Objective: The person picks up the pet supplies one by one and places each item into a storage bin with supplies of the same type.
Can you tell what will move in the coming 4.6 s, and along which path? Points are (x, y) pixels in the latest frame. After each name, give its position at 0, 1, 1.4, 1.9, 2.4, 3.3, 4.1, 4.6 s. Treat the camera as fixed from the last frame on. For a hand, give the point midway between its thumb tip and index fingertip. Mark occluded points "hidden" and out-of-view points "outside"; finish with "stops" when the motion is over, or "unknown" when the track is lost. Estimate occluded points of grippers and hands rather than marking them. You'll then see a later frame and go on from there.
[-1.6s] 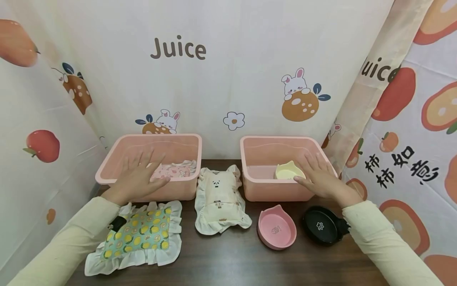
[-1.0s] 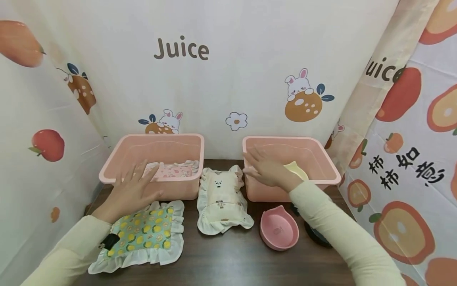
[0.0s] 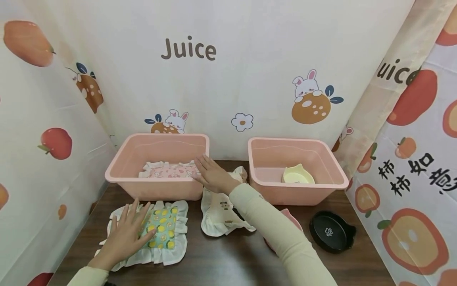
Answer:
green lemon-print ruffled pillow: (146, 232) (146, 232) (146, 232) (146, 230) (145, 230) (136, 240) (129, 193) (135, 158)
left hand: (152, 217) (155, 228) (156, 232) (158, 230) (155, 231) (141, 242) (135, 197) (137, 161)

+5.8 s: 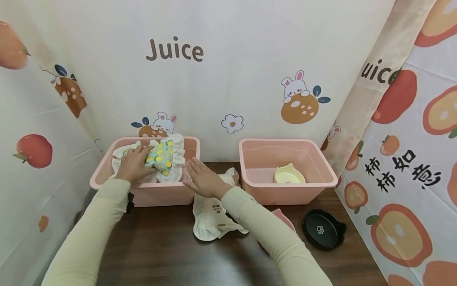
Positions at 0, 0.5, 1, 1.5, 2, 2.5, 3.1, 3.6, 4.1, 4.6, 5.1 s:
green lemon-print ruffled pillow: (149, 158) (154, 165) (154, 171) stops
left hand: (153, 159) (157, 165) (161, 169) (164, 171) (165, 173) (165, 174) (164, 175) (165, 175) (163, 170) (160, 172) (172, 209)

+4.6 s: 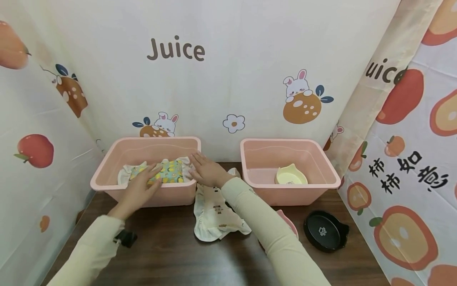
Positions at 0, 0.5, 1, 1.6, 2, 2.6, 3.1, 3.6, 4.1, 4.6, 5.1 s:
cream bear-print ruffled pillow: (218, 206) (218, 206) (218, 206) (218, 206) (217, 211) (199, 226) (179, 231) stops
left hand: (160, 172) (173, 210) (188, 226) (197, 233) (192, 241) (159, 241) (136, 221) (133, 218) (160, 210) (183, 222) (185, 228)

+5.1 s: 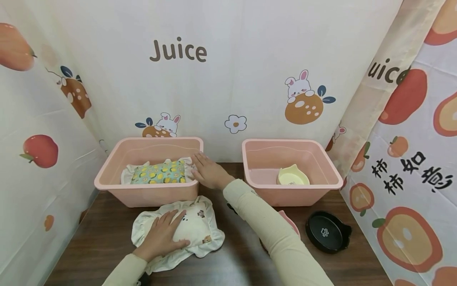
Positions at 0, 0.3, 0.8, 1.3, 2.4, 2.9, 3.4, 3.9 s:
cream bear-print ruffled pillow: (178, 232) (177, 232) (176, 231) (169, 236) (129, 192) (135, 161) (145, 158) (153, 161)
left hand: (187, 227) (186, 229) (185, 228) (177, 232) (136, 191) (139, 163) (151, 158) (162, 161)

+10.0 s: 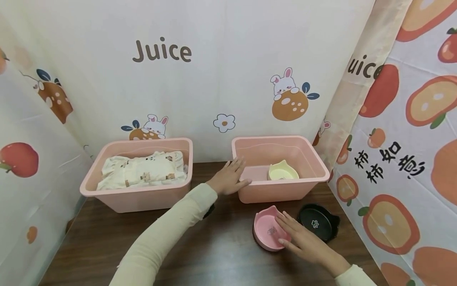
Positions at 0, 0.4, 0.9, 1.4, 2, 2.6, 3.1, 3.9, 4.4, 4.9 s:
pink cat-ear pet bowl: (272, 230) (272, 230) (272, 230) (276, 228) (275, 228) (274, 232) (275, 240) (297, 214) (286, 184) (276, 164)
right hand: (277, 231) (269, 239) (260, 243) (258, 243) (261, 244) (262, 248) (262, 260) (275, 229) (274, 199) (267, 175)

